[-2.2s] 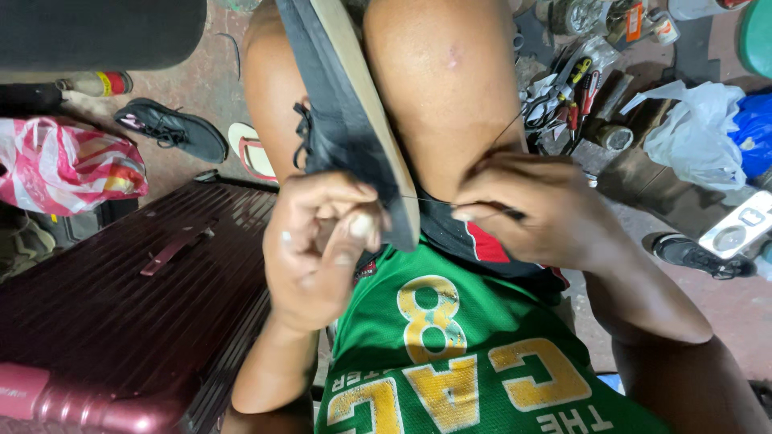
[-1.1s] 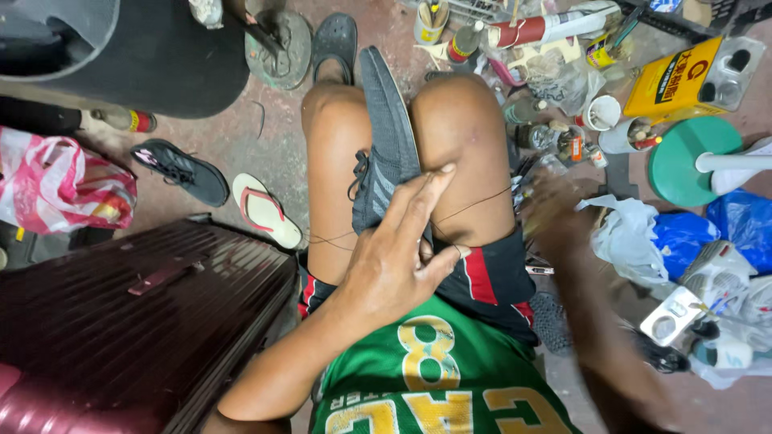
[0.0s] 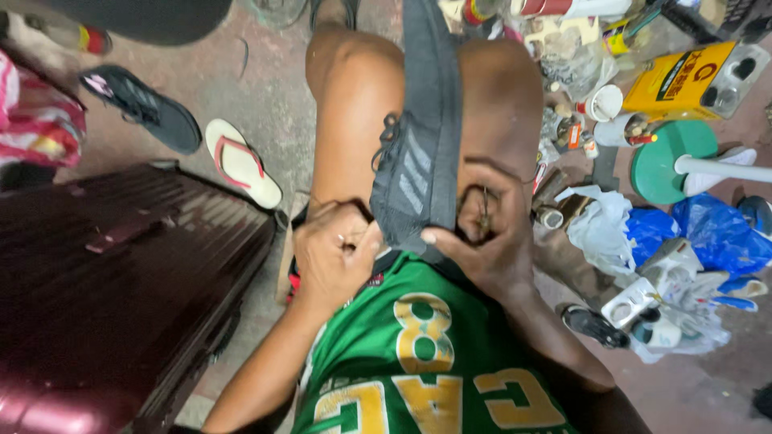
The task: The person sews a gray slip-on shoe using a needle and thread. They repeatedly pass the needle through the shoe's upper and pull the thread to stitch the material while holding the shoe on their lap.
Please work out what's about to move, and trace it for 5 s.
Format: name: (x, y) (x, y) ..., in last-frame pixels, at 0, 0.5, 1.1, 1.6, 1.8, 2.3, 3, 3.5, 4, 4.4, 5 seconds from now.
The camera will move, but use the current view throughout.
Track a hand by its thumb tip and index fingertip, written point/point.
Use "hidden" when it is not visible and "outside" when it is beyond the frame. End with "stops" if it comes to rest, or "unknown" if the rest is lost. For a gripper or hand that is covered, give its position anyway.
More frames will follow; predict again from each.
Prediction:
gray sneaker with cream sole: (422, 133) (430, 134) (419, 145) (421, 154) (420, 153) (416, 155) (439, 145) (375, 152) (384, 147) (405, 152) (400, 155)
wooden-handled sewing awl: (484, 221) (486, 211) hidden hidden hidden hidden (509, 241) (586, 208) (546, 206) (472, 249) (490, 245)
black thread: (332, 203) (337, 215) (476, 206) (463, 224) (487, 215) (460, 210) (514, 155) stops
left hand: (377, 222)/(355, 239) (280, 212)/(262, 217) (384, 219)/(360, 236) (371, 228)/(370, 213) (377, 223)/(367, 224) (379, 230)/(338, 249) (452, 250)/(438, 212) (325, 213)/(343, 168) (296, 218)/(327, 168) (355, 255)/(352, 165) (390, 255)/(379, 189)
right hand: (426, 235)/(468, 173) (428, 229)/(464, 163) (455, 258)/(497, 167) (487, 222)/(497, 219) (553, 201)/(547, 214) (491, 183)/(495, 204) (472, 237)/(491, 218) (618, 189)/(596, 186) (557, 197)/(547, 191) (444, 234)/(426, 213) (464, 235)/(444, 208)

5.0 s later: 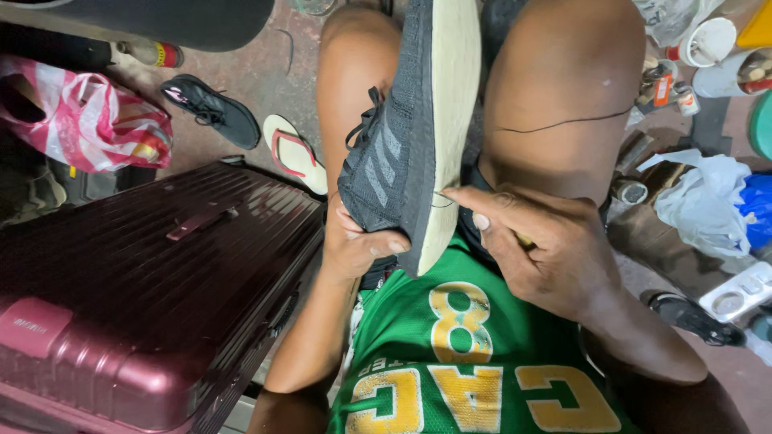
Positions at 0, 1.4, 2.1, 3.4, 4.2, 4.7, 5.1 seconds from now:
gray sneaker with cream sole: (416, 135) (464, 144) (465, 135) (512, 136) (462, 187) stops
wooden-handled sewing awl: (513, 231) (520, 198) (500, 190) hidden hidden hidden hidden
black thread: (561, 122) (561, 122) (561, 122) (358, 203) (543, 118) stops
left hand: (408, 243)/(399, 174) (421, 229)/(433, 212) (445, 214)/(445, 188) (388, 239)/(381, 231) (444, 261)/(449, 259) (443, 267)/(452, 255) (453, 268)/(460, 252)
right hand: (484, 221)/(458, 192) (529, 195)/(512, 190) (506, 189)/(507, 186) (567, 178)/(575, 181) (513, 247)/(511, 236) (509, 247)/(514, 244) (515, 255)/(525, 239)

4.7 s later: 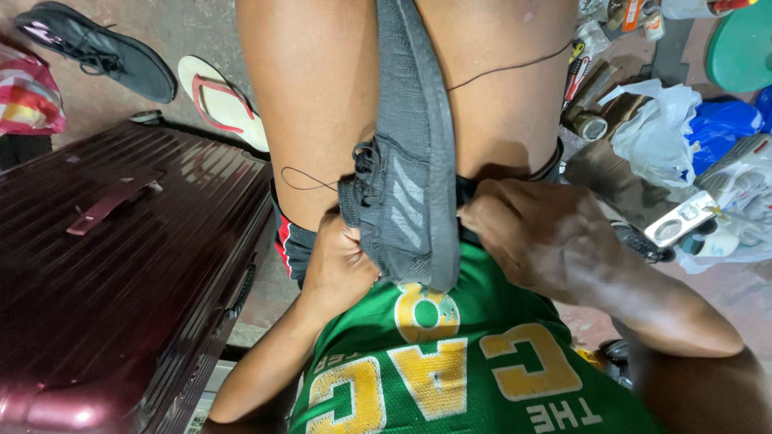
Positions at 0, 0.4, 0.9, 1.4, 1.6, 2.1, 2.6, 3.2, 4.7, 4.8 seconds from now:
wooden-handled sewing awl: hidden hidden hidden (567, 231) (545, 236) (496, 249) (483, 233) hidden hidden hidden
black thread: (507, 68) (507, 68) (498, 66) (506, 68) (524, 71) (532, 72) (484, 246) (522, 173) (314, 202) (311, 204)
left hand: (399, 243)/(408, 230) (410, 245)/(417, 227) (375, 239)/(381, 216) (492, 271)/(481, 244) (484, 229)/(481, 219) (387, 211)/(394, 172) (477, 277)/(487, 186) (481, 279)/(473, 176) (318, 224)/(311, 217) (303, 229)/(299, 223)
right hand: (470, 221)/(476, 218) (477, 228)/(487, 211) (526, 204)/(587, 195) (518, 231)/(575, 222) (488, 253)/(538, 229) (467, 251)/(476, 242) (473, 220)/(481, 214) (512, 235)/(503, 205) (451, 232)/(490, 166) (450, 234)/(489, 168)

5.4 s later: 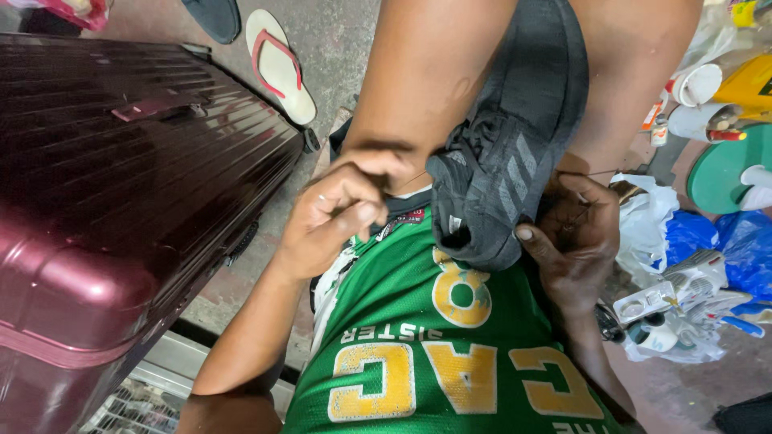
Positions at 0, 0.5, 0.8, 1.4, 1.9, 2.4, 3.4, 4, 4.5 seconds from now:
gray sneaker with cream sole: (519, 139) (500, 145) (507, 145) (493, 147) (498, 146) (496, 140) (465, 133) (468, 132) (466, 141)
wooden-handled sewing awl: hidden (553, 216) (558, 220) hidden hidden hidden (688, 210) (538, 237) (544, 235)
black thread: (410, 181) (391, 197) (394, 194) (594, 189) (536, 227) (561, 203) (609, 168) stops
left hand: (378, 204)/(380, 208) (339, 200)/(302, 231) (352, 211)/(340, 197) (454, 208)/(432, 217) (458, 224)/(467, 188) (471, 213)/(470, 207) (418, 192)/(426, 171) (400, 195)/(421, 158) (417, 205)/(429, 172)
right hand: (518, 224)/(570, 180) (495, 225)/(543, 176) (502, 227)/(548, 177) (543, 278)/(588, 186) (562, 239)/(563, 241) (638, 189)/(609, 204) (723, 187)/(670, 178) (512, 224)/(501, 200) (519, 217)/(511, 195)

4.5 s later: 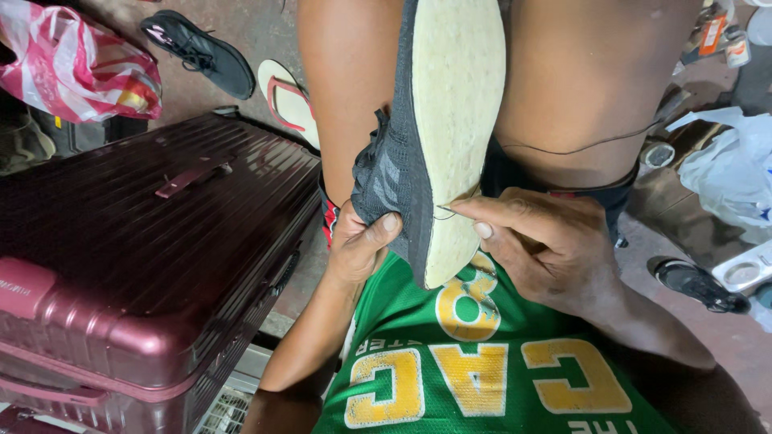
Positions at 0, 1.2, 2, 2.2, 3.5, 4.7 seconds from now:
gray sneaker with cream sole: (434, 145) (462, 121) (458, 136) (483, 142) (449, 145) (467, 134)
black thread: (573, 151) (573, 151) (389, 202) (361, 210) (570, 137) (570, 137)
left hand: (396, 220)/(406, 183) (454, 203)/(455, 180) (362, 227)/(365, 210) (296, 217)/(309, 218) (424, 225)/(432, 212) (434, 218)/(446, 199)
right hand: (479, 220)/(461, 200) (543, 197)/(509, 185) (507, 193)/(505, 185) (525, 187)/(524, 178) (493, 212)/(489, 199) (498, 207)/(558, 200)

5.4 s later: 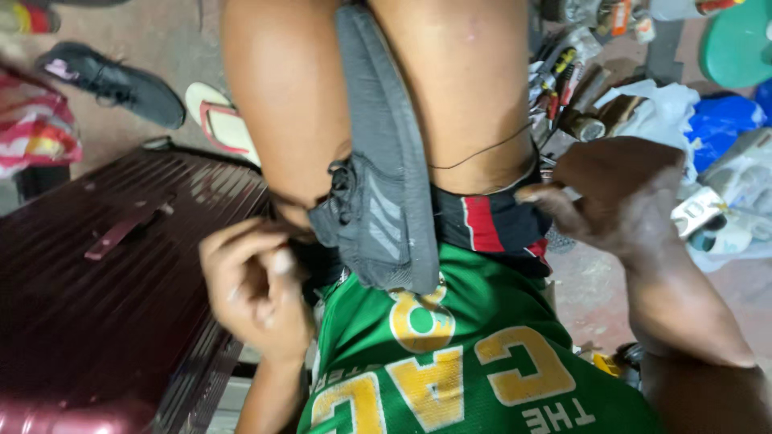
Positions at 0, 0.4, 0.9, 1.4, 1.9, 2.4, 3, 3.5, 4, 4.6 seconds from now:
wooden-handled sewing awl: hidden hidden hidden (477, 233) hidden hidden hidden (469, 221) (459, 217) hidden
black thread: (480, 152) (499, 145) (498, 152) (493, 157) (504, 180) (469, 259) (494, 170) (493, 161) (320, 236) (507, 160)
left hand: (297, 254)/(296, 238) (478, 234)/(478, 195) (455, 225)/(455, 207) (371, 234)/(376, 200) (429, 261)/(429, 204) (455, 276)/(438, 192) (427, 277)/(420, 232) (366, 256)/(359, 251) (284, 263)/(271, 300) (374, 248)/(378, 238)
right hand: (531, 187)/(575, 187) (506, 218)/(560, 207) (466, 248)/(494, 223) (446, 237)/(445, 223) (499, 265)/(505, 267) (576, 143)/(579, 135) (482, 235)/(467, 201) (423, 258)/(450, 181) (411, 241)/(434, 179) (461, 277)/(477, 166)

